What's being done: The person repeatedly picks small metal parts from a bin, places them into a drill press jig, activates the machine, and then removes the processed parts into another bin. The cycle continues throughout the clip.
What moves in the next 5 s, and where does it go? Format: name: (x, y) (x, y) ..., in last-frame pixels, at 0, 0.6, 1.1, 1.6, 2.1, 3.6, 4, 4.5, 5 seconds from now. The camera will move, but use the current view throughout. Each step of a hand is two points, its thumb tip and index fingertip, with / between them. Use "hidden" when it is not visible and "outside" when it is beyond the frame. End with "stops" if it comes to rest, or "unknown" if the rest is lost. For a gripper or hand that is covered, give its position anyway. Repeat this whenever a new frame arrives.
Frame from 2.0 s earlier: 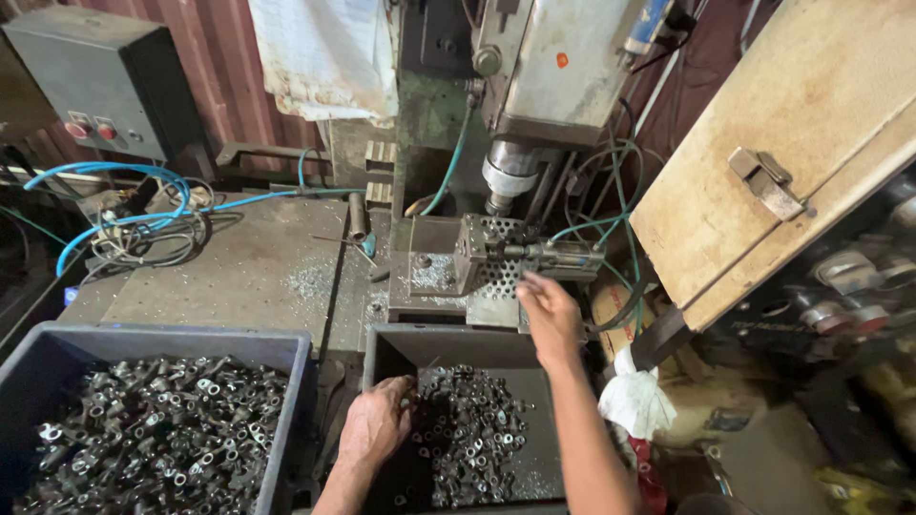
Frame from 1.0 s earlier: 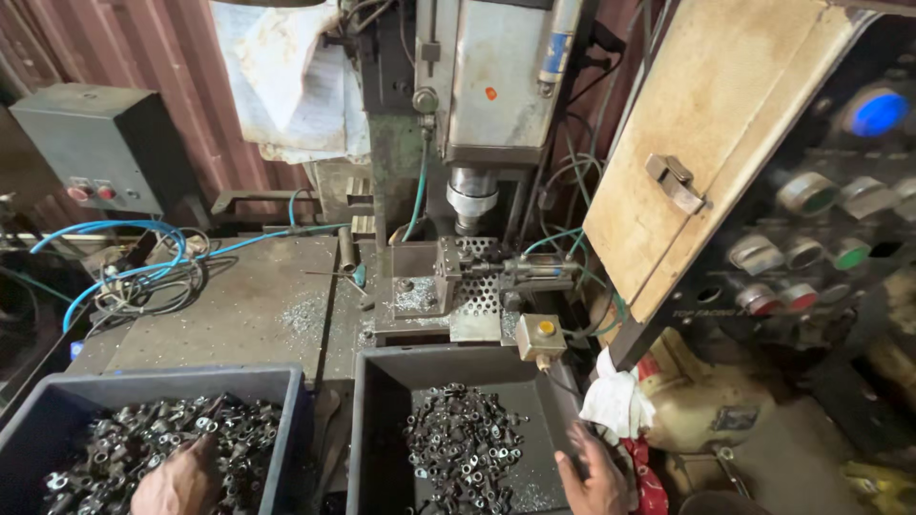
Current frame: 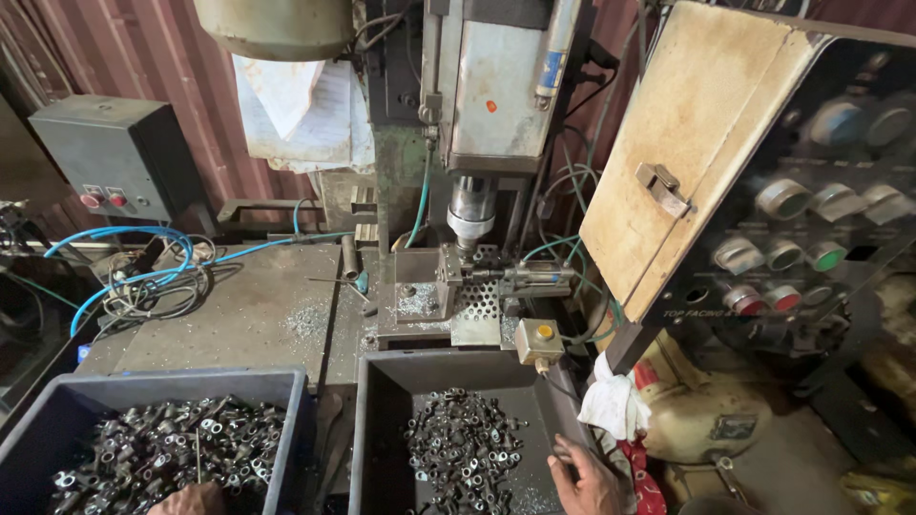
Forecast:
thin metal rod tool: (197, 455) (210, 449) (217, 447) (217, 447) (268, 413) hidden hidden (442, 326) (418, 381)
small metal rocker part: hidden hidden hidden hidden (314, 458) (561, 447) (562, 447) (552, 439) (499, 372)
left hand: (219, 478)/(215, 488) (229, 473)/(231, 471) (232, 474)/(227, 482) (231, 481)/(226, 482) (317, 468)/(303, 459) (463, 272)/(463, 278) (465, 274)/(462, 285) (428, 340)/(425, 339) (403, 402)/(401, 397)
right hand: (554, 462)/(561, 437) (554, 459)/(561, 435) (553, 461)/(561, 437) (553, 461)/(560, 437) (486, 489)/(481, 465) (548, 459)/(554, 438) (552, 463)/(552, 445) (551, 459)/(559, 436) (511, 374)/(506, 371)

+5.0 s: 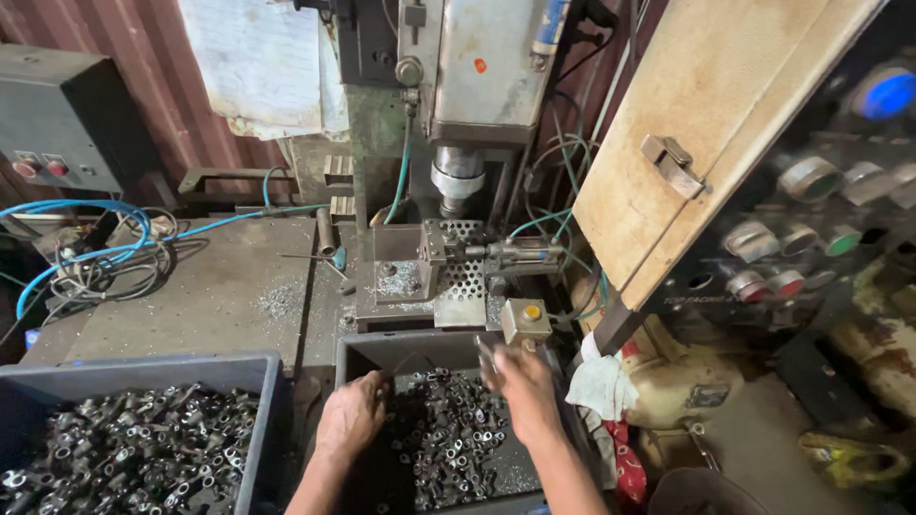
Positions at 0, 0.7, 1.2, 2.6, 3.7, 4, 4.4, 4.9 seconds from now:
thin metal rod tool: (399, 366) (397, 358) (396, 356) (398, 361) (271, 379) (192, 379) (167, 386) (162, 384)
small metal rocker part: (485, 356) (461, 257) stops
left hand: (384, 389)/(382, 383) (380, 382)/(380, 378) (380, 383)/(378, 380) (381, 391)/(379, 383) (266, 388)/(264, 373) (194, 420)/(196, 404) (190, 429)/(181, 432) (197, 431)/(189, 421)
right hand: (498, 358)/(492, 355) (467, 253)/(468, 254) (469, 255)/(470, 255) (520, 325)/(529, 308) (499, 455)/(506, 426) (496, 456)/(501, 436) stops

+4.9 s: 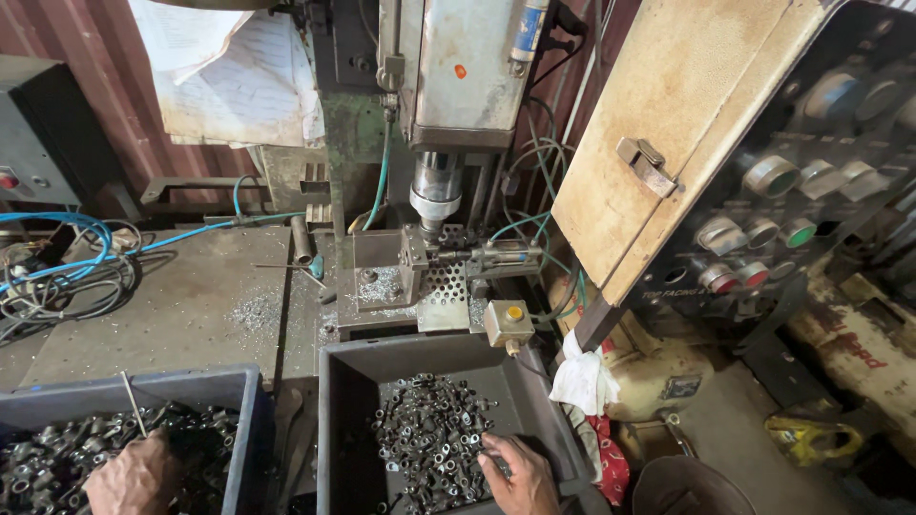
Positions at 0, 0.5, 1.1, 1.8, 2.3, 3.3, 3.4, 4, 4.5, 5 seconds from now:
thin metal rod tool: (133, 405) (114, 424) hidden hidden hidden hidden hidden (395, 348) (384, 368) (380, 369)
small metal rocker part: (445, 255) (445, 255) (445, 255) (445, 255) (445, 255) (443, 256) (444, 256) (438, 342) hidden hidden
small metal rocker part: hidden hidden (417, 487) (444, 480) (517, 433) (492, 443) (491, 444) (488, 443) (485, 421) (462, 379)
left hand: (173, 452)/(164, 442) (181, 453)/(173, 430) (403, 493)/(402, 493) (428, 492)/(426, 495) (417, 415)/(420, 393) (426, 267)/(423, 275) (431, 265)/(427, 276) (394, 355)/(393, 344) (371, 403)/(370, 388) (369, 397)/(369, 382)
right hand: (483, 457)/(487, 437) (484, 458)/(487, 438) (441, 504)/(440, 463) (454, 492)/(450, 469) (514, 439)/(507, 431) (489, 454)/(495, 433) (488, 455)/(494, 436) (488, 455)/(492, 437) (495, 422)/(494, 421) (475, 377)/(471, 379)

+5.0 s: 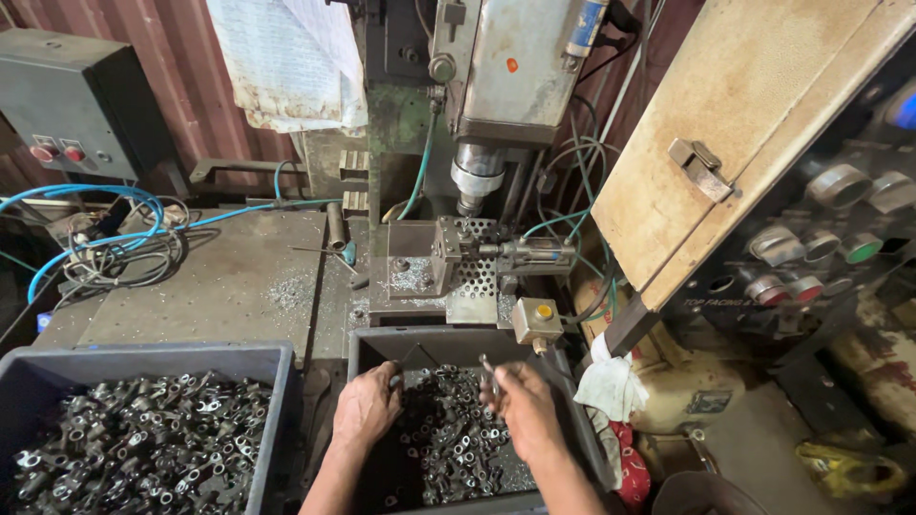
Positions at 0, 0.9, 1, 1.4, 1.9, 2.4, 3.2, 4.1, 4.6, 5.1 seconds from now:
small metal rocker part: (488, 373) (476, 273) (476, 271) (472, 256) stops
right hand: (501, 373)/(497, 374) (488, 272)/(489, 271) (487, 269)/(488, 270) (482, 253)/(484, 256) (481, 251)/(484, 253) (481, 250)/(483, 252) (478, 250)/(480, 249) (469, 254)/(471, 250) (512, 308)/(516, 289) (531, 329)/(542, 308)

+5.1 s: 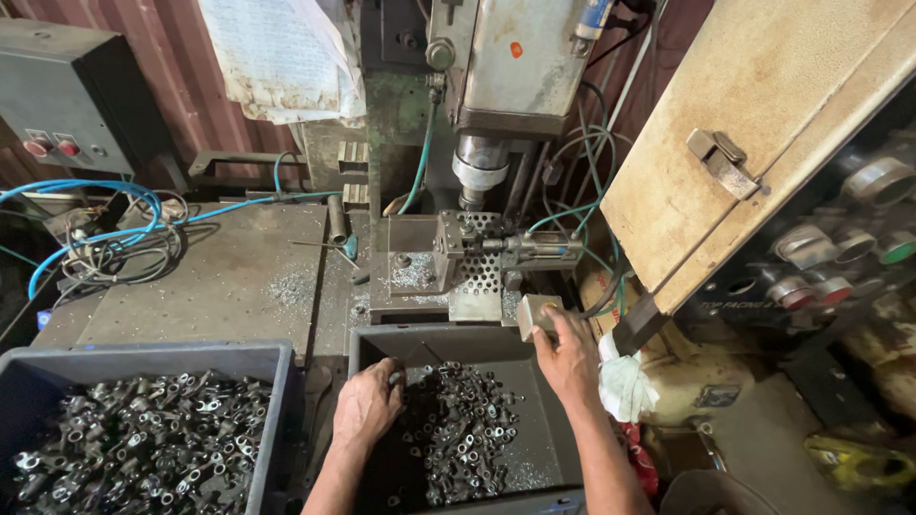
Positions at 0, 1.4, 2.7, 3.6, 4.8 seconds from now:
thin metal rod tool: (409, 353) (408, 357) (381, 360) (148, 437) (100, 417)
left hand: (396, 384)/(394, 371) (396, 387)/(395, 370) (371, 392)/(375, 369) (158, 469)/(159, 490) (185, 434)/(168, 432)
right hand: (536, 329)/(548, 307) (523, 461)/(527, 437) (493, 471)/(496, 445) stops

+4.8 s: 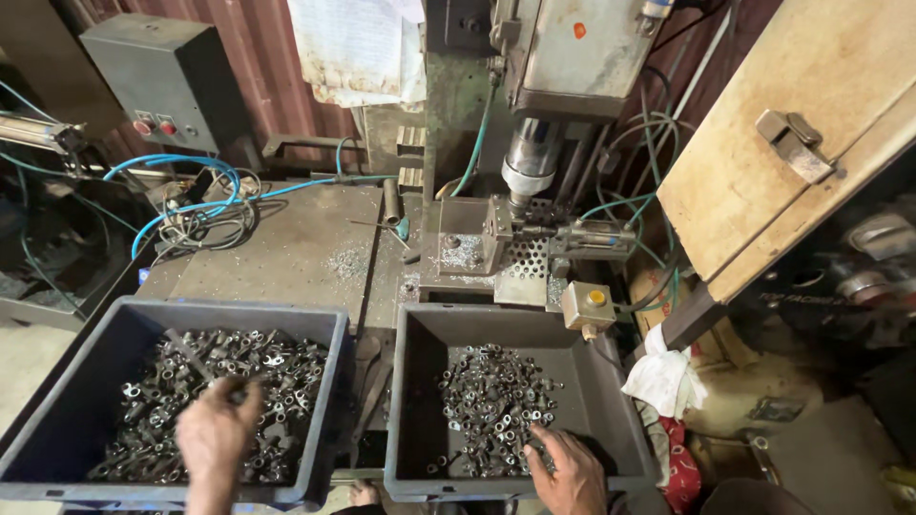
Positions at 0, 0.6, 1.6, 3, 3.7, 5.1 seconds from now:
thin metal rod tool: (190, 356) (563, 406) (496, 313) (446, 339) (450, 332) (448, 328)
small metal rocker part: (528, 230) (528, 230) (528, 230) (514, 304) hidden hidden
small metal rocker part: (238, 392) (559, 422) (571, 422) (546, 417) (522, 255) (520, 239)
left hand: (256, 380)/(242, 377) (540, 460)/(555, 428) (491, 329)/(498, 309) (439, 344)/(436, 333) (435, 358)/(437, 343) (432, 361)/(436, 342)
right hand: (529, 448)/(535, 425) (565, 431)/(559, 416) (565, 436)/(570, 416) (561, 430)/(557, 420) (532, 254)/(534, 253) (530, 232)/(534, 233)

